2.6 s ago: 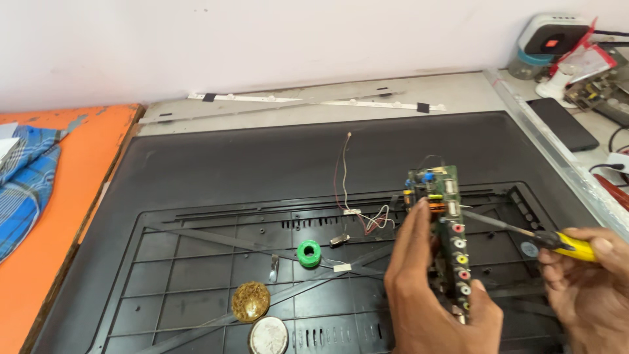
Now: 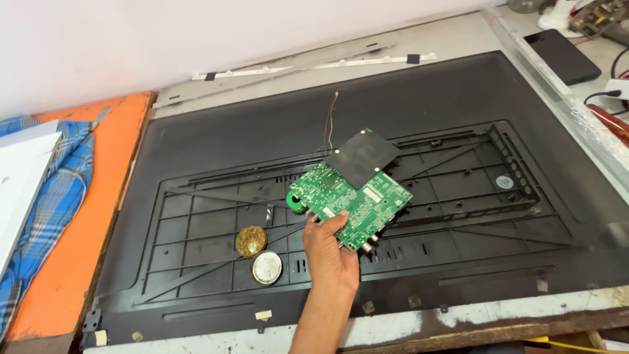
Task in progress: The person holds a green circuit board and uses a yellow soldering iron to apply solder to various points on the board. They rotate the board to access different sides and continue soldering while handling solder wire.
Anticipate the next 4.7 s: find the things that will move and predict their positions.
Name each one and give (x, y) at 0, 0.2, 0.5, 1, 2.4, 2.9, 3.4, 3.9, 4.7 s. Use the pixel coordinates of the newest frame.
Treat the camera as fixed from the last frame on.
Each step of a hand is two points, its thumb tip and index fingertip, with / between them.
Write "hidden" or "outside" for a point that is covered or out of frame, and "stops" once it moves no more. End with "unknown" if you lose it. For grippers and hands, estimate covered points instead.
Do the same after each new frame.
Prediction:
green circuit board: (354, 192) (354, 189) (344, 190) (341, 192) (353, 186) (380, 196) (385, 201) stops
green solder wire spool: (296, 201) (296, 201) (296, 201) (296, 201) (296, 201) (296, 201) (296, 201) (318, 240) (327, 333)
left hand: (344, 214)/(330, 197) (339, 213)/(325, 196) (333, 213)/(319, 192) (326, 212)/(313, 190) (328, 220)/(319, 198) (360, 236)/(353, 212) (306, 240)/(294, 200) (325, 267)/(319, 234) (354, 335)/(352, 332)

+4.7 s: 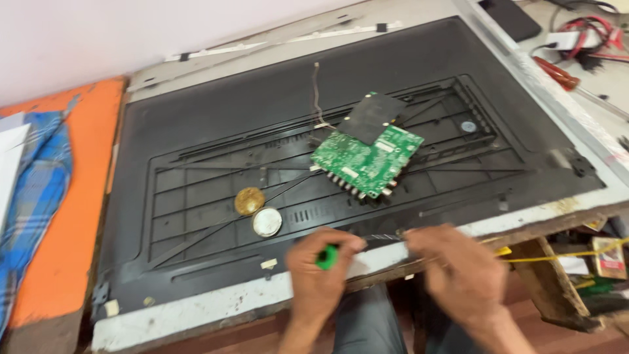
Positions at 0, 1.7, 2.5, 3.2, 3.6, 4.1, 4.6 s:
yellow soldering iron: hidden hidden (497, 122) (482, 101) (451, 87) (429, 102) (414, 106)
green solder wire spool: (326, 258) (215, 204) (210, 200) (230, 157) (289, 137) (293, 152) (295, 154)
left hand: (351, 244)/(349, 242) (229, 187)/(223, 186) (235, 184)/(229, 180) (269, 134)/(263, 133) (311, 113)/(308, 115) (308, 132)/(305, 135) (309, 139)/(307, 141)
right hand: (433, 234)/(425, 232) (520, 142)/(496, 143) (551, 134)/(510, 129) (537, 87)/(504, 97) (494, 67)/(468, 86) (456, 77)/(448, 94) (430, 79)/(434, 92)

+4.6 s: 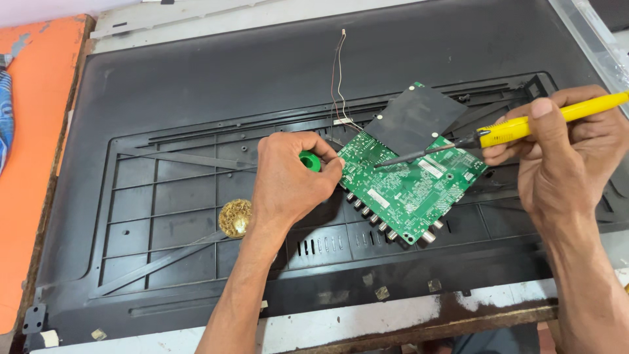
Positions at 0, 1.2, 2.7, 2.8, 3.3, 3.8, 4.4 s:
yellow soldering iron: (501, 134) (534, 129) (494, 141) stops
right hand: (542, 100)/(539, 119) (560, 113)/(564, 122) (511, 123)/(520, 127) stops

